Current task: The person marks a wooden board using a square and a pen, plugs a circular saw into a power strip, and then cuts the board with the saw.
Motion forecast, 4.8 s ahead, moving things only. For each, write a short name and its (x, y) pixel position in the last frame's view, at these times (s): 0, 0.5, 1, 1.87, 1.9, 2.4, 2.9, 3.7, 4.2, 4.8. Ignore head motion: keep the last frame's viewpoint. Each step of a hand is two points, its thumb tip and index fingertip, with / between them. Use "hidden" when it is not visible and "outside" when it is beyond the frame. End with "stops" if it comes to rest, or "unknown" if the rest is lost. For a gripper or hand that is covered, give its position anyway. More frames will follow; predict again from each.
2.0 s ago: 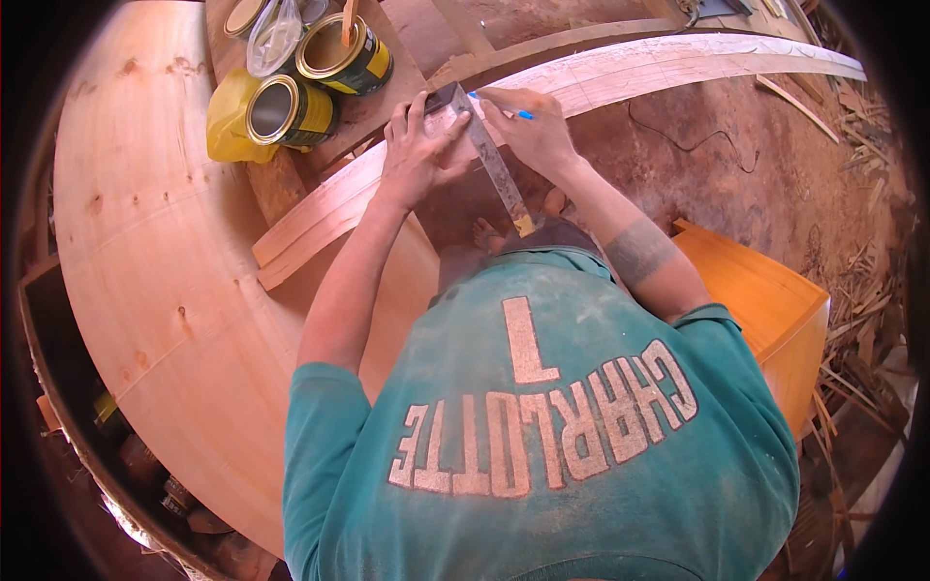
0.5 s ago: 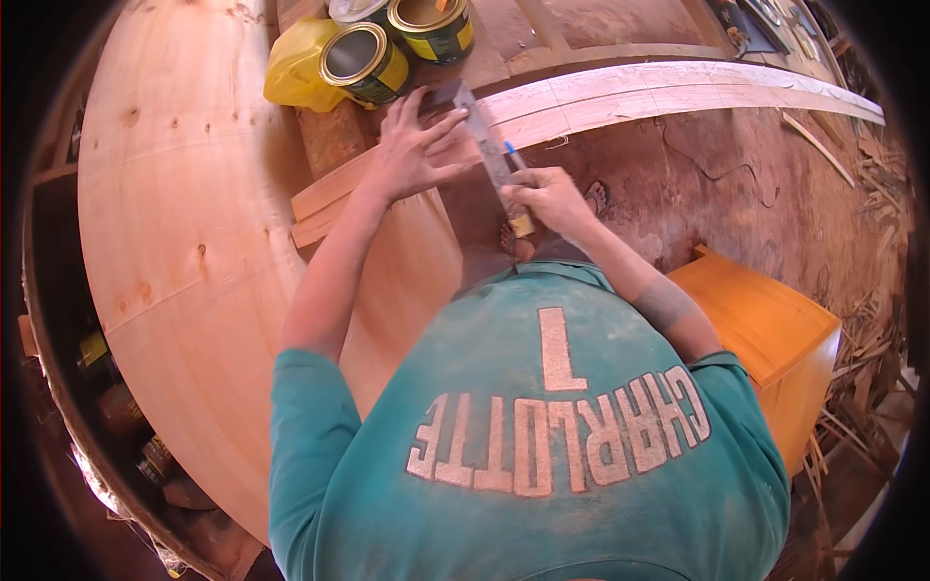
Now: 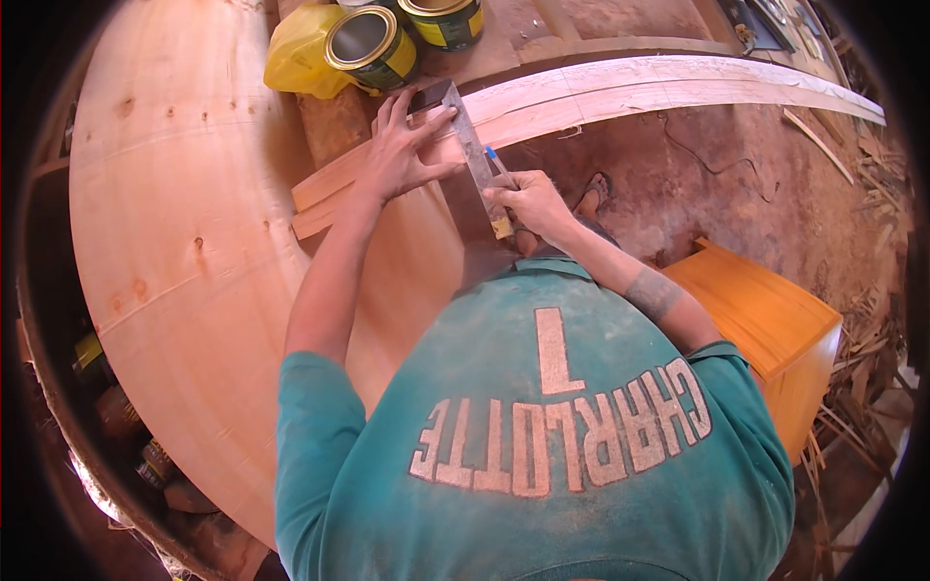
pen with blue ends: (497, 164) (500, 169) (497, 169) (498, 167) (498, 167) (499, 168) (496, 168) (507, 165) (505, 163) (539, 164)
right hand: (487, 191)/(484, 194) (492, 198)/(490, 200) (490, 196)/(489, 199) (492, 194)/(489, 201) (492, 194)/(489, 200) (494, 193)/(490, 199) (492, 194)/(490, 199) (492, 181)/(486, 188) (491, 188)/(490, 189) (505, 158)/(505, 162)

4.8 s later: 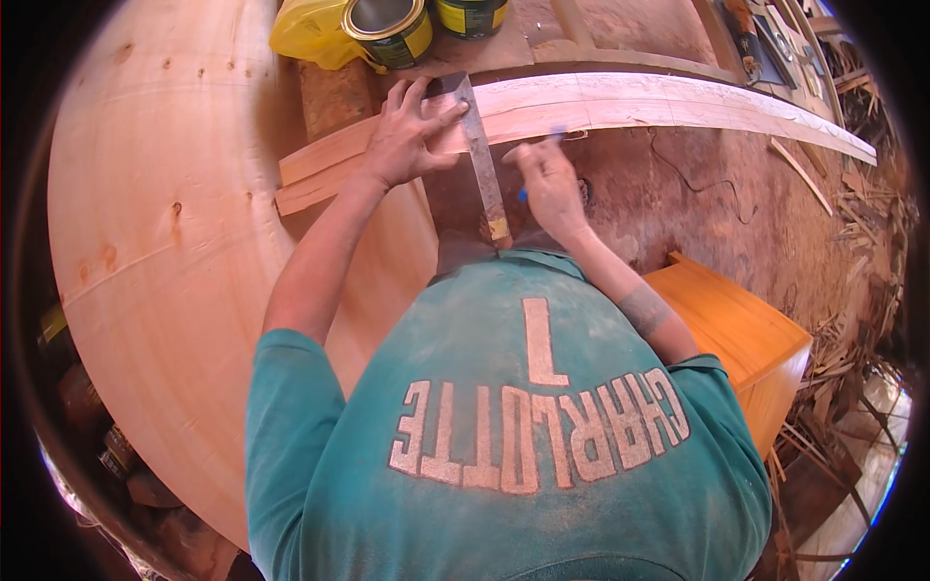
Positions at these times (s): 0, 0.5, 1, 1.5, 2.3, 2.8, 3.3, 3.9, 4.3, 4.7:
metal try square: (477, 138) (477, 138) (478, 139) (478, 137) (466, 137) (388, 157) (383, 166) stops
pen with blue ends: (541, 163) (504, 92) (510, 111) (483, 45) (496, 167) (415, 185) (413, 192) (417, 192) stops
left hand: (448, 154)/(465, 107) (448, 155)/(467, 108) (449, 156)/(467, 108) (450, 158)/(467, 108) (440, 151)/(452, 97) (355, 129)/(359, 108) (372, 162)/(359, 121) (374, 180)/(375, 132) stops
right hand: (509, 152)/(505, 157) (481, 97)/(480, 88) (489, 110)/(486, 101) (468, 64)/(475, 63) (484, 195)/(489, 205) (408, 218)/(403, 218) (404, 214)/(407, 218) (403, 213)/(405, 219) (406, 213)/(409, 218) (412, 211)/(412, 219)

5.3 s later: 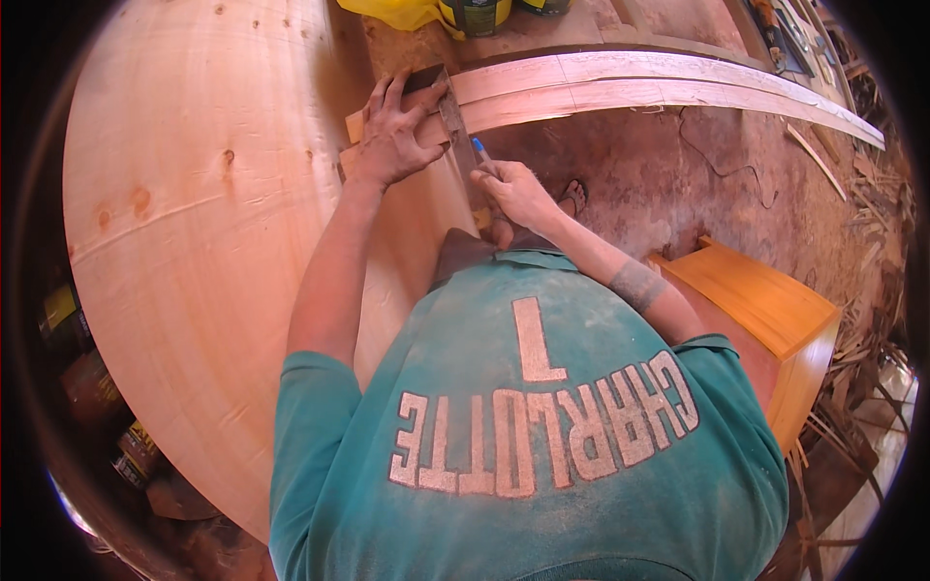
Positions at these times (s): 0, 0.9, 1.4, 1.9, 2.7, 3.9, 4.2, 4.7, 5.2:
pen with blue ends: (485, 157) (483, 158) (486, 156) (483, 156) (484, 156) (496, 157) (498, 156) (542, 146) (487, 83)
right hand: (475, 178)/(470, 177) (473, 179)/(472, 181) (474, 175)/(470, 174) (473, 175)/(468, 176) (473, 176)/(466, 176) (480, 176)/(477, 181) (480, 176)/(480, 179) (517, 135)/(513, 144) (469, 85)/(469, 73)

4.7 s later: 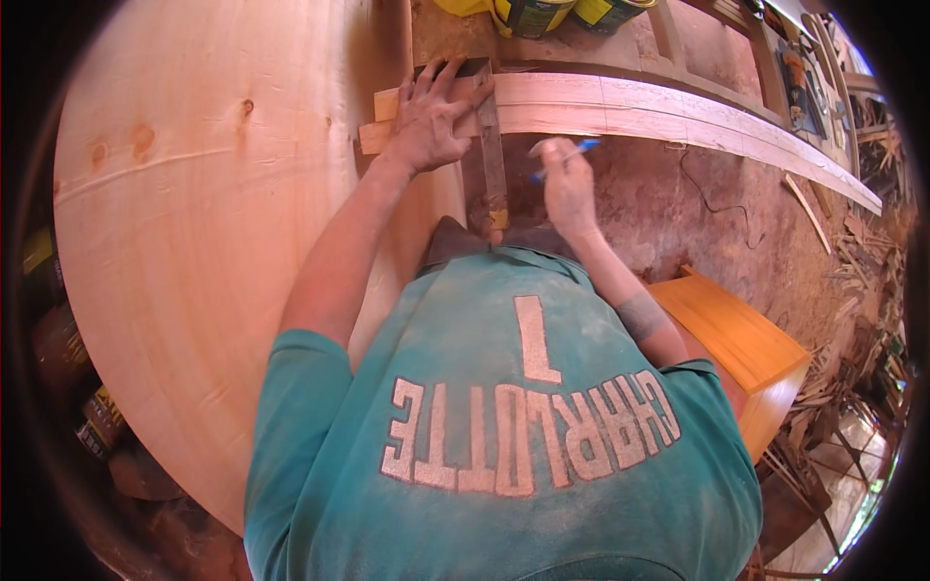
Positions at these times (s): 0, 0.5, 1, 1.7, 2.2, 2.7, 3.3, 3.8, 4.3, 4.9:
metal try square: (490, 126) (489, 127) (489, 125) (489, 118) (462, 63) (456, 99) (403, 116) stops
pen with blue ends: (565, 158) (526, 86) (542, 78) (517, 147) (564, 100) (467, 49) (391, 68) (406, 75) stops
left hand: (469, 132)/(496, 84) (474, 135)/(491, 86) (468, 131)/(492, 88) (463, 123)/(489, 76) (374, 80)/(375, 64) (553, 135)/(518, 90) (401, 162)/(401, 171) (408, 142)/(423, 160) stops
right hand: (544, 143)/(535, 151) (509, 84)/(510, 72) (513, 83)/(514, 81) (496, 168)/(496, 176) (550, 124)/(553, 133) (469, 82)/(492, 97) (404, 88)/(409, 74) (408, 83)/(401, 70) stops

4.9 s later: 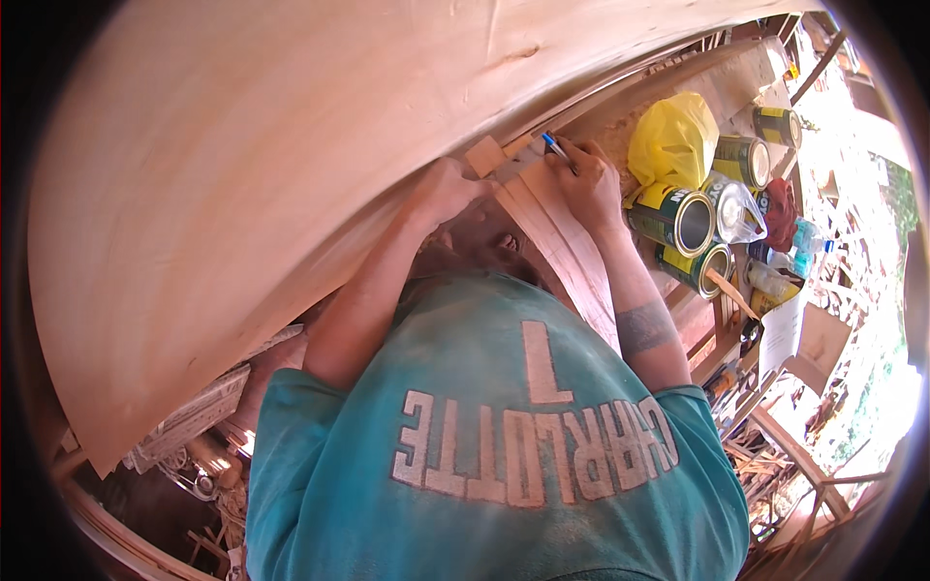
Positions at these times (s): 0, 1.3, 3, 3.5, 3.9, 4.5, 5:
pen with blue ends: (558, 150) (557, 148) (579, 126) (563, 114) (536, 131) (532, 125) (627, 175)
left hand: (496, 184)/(478, 202) (500, 179)/(484, 198) (497, 186)/(488, 190) (496, 188)/(487, 192) (496, 186)/(491, 181) (497, 188)/(492, 177) (501, 203)/(493, 213)
right hand: (552, 157)/(556, 138) (554, 156)/(557, 135) (560, 130)/(553, 137) (529, 133)/(532, 130) (510, 150)/(513, 143) (504, 149)/(507, 143) (595, 169)/(586, 166)

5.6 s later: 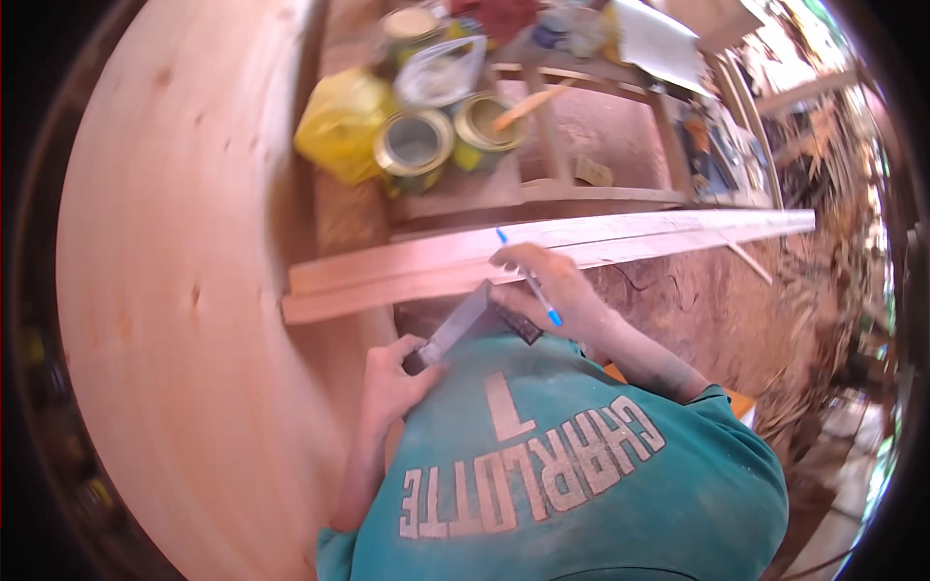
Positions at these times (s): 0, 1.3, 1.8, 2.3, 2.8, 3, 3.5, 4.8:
metal try square: (465, 315) (742, 188) (705, 137) (680, 125) (700, 155) stops
pen with blue ends: (529, 277) (721, 187) (690, 132) (668, 136) hidden hidden hidden hidden
orange and black power saw: hidden hidden (687, 83) (687, 83) (687, 83) (687, 83) (687, 83) (751, 89)
left hand: (445, 364)/(432, 353) (725, 196)/(720, 206) (691, 135)/(689, 146) (674, 141)/(660, 143) (719, 145)/(714, 132) (726, 141)/(722, 128) (728, 158)/(722, 143) (729, 156)/(725, 143)
right hand: (507, 282)/(508, 254) (741, 232)/(734, 237) (763, 275)/(756, 276) (766, 318)/(760, 320) (783, 283)/(777, 286) (799, 243)/(793, 245) (728, 103)/(721, 107) (755, 75)/(753, 80)

